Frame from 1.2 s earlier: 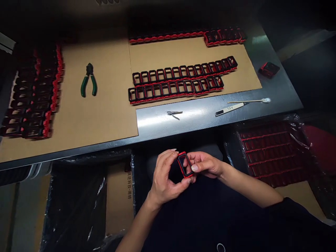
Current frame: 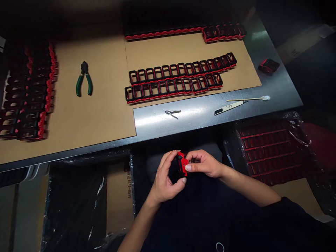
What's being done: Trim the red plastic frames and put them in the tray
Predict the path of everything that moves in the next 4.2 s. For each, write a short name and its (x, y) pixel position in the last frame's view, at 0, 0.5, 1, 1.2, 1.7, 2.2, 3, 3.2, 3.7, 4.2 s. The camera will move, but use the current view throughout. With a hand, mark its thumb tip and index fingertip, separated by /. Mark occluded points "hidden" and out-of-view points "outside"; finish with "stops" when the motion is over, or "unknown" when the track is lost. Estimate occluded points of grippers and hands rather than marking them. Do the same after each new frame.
red and black plastic frame: (181, 165) (171, 162) (172, 162) (174, 164) (176, 164) (176, 163) (299, 170) (291, 198) hidden hidden
left hand: (183, 176)/(177, 151) (164, 166)/(173, 152) (166, 163)/(176, 151) (167, 165)/(178, 155) (169, 164)/(179, 156) (170, 163)/(180, 158) (214, 152)/(211, 152) (213, 152)/(209, 151) (204, 150)/(201, 149) (179, 153)/(178, 151)
right hand: (185, 168)/(185, 168) (189, 155)/(180, 159) (182, 182)/(174, 148) (180, 181)/(172, 150) (179, 179)/(173, 151) (180, 178)/(173, 151) (288, 167)/(296, 163) (284, 191)/(289, 191) (291, 175)/(285, 171) (259, 72)/(265, 62)

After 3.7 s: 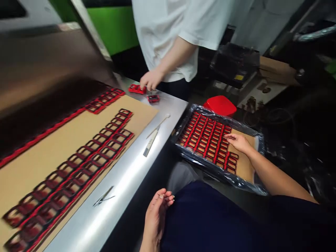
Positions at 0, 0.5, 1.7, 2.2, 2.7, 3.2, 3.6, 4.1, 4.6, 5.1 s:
red and black plastic frame: (154, 101) (150, 101) (146, 244) (146, 240) (146, 241) (146, 241) (144, 243) (139, 248) (138, 246) outside
red and black plastic frame: (153, 97) hidden (158, 238) (162, 241) (163, 240) (163, 247) (157, 251) (162, 251) (161, 245) outside
left hand: (164, 193)/(165, 190) (144, 228)/(147, 220) outside/(141, 228) (147, 251)/(150, 231) (150, 250)/(151, 236) (156, 250)/(148, 234) (151, 249)/(140, 234) (161, 250)/(135, 233) (159, 243)/(129, 237) outside
right hand: (225, 138)/(222, 138) (151, 106)/(149, 99) outside/(125, 244) outside/(128, 237) outside/(130, 237) (148, 234)/(160, 237) outside/(159, 251) outside (154, 250)/(158, 248) (155, 234)/(149, 240)

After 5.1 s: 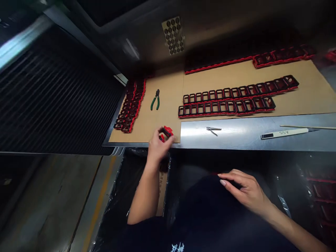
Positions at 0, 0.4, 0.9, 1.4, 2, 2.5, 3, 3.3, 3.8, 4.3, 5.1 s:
red and black plastic frame: (167, 132) (162, 111) (157, 89) (152, 69) (157, 82) stops
red and black plastic frame: (162, 137) hidden hidden hidden (214, 167) (223, 176) (221, 176) (220, 178) (219, 175) (220, 175) (222, 179)
left hand: (173, 137)/(163, 129) (153, 106)/(146, 107) unknown

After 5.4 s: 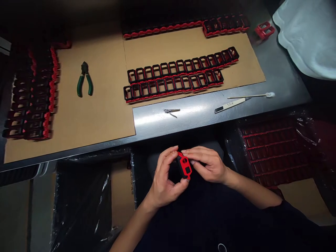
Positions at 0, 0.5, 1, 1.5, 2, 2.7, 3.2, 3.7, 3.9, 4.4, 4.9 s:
metal nail clipper: (172, 111) (172, 111) (172, 111) (172, 111) (172, 111) (172, 111) (172, 111) (173, 112) (195, 139) (201, 169) (201, 169)
left hand: (183, 174)/(179, 152) (183, 172)/(169, 153) (183, 170)/(175, 167) (189, 169)/(170, 145) (187, 169)/(169, 142) (185, 175)/(178, 147) (182, 178)/(178, 151) (184, 178)/(173, 155) (185, 179)/(174, 154) (191, 179)/(183, 152) (191, 179)/(182, 153)
right hand: (192, 161)/(183, 157) (188, 163)/(184, 162) (196, 163)/(192, 165) (191, 154)/(182, 160) (188, 158)/(181, 160) (187, 159)/(185, 162) (187, 169)/(182, 168) (176, 117)/(177, 110) (195, 141)/(191, 135) (199, 179)/(198, 178) (198, 181)/(197, 180)

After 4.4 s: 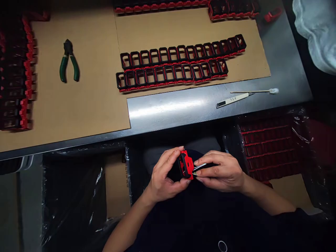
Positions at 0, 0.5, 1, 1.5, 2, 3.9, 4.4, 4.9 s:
red and black plastic frame: (186, 165) (186, 165) (186, 167) (175, 169) (165, 175) (176, 177) (178, 179) (179, 179)
metal nail clipper: (201, 167) (201, 167) (201, 171) (192, 164) (187, 165) (161, 114) stops
left hand: (189, 176)/(182, 149) (189, 176)/(182, 150) (191, 183)/(181, 153) (185, 184)/(171, 157) (175, 188)/(154, 167) (180, 183)/(167, 176) (180, 183)/(173, 180) (182, 186)/(172, 177)
right hand: (198, 177)/(197, 176) (197, 179)/(196, 177) (199, 179)/(194, 180) (198, 170)/(194, 171) (190, 174)/(190, 174) (183, 175)/(176, 176) stops

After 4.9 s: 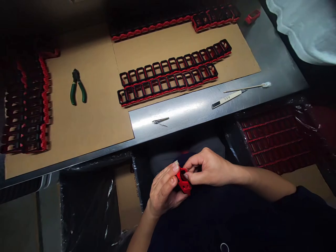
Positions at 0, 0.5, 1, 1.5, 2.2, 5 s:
red and black plastic frame: (184, 181) (181, 180) (175, 171) (177, 168) (177, 167) hidden
left hand: (189, 188)/(176, 179) (191, 190)/(171, 172) (184, 189)/(166, 159) (187, 181)/(167, 156) (173, 173)/(169, 170) unknown
right hand: (187, 179)/(182, 179) (184, 176)/(182, 173) (180, 177)/(179, 173) (182, 167)/(179, 167) (182, 173)/(175, 165) (214, 61)/(210, 55)

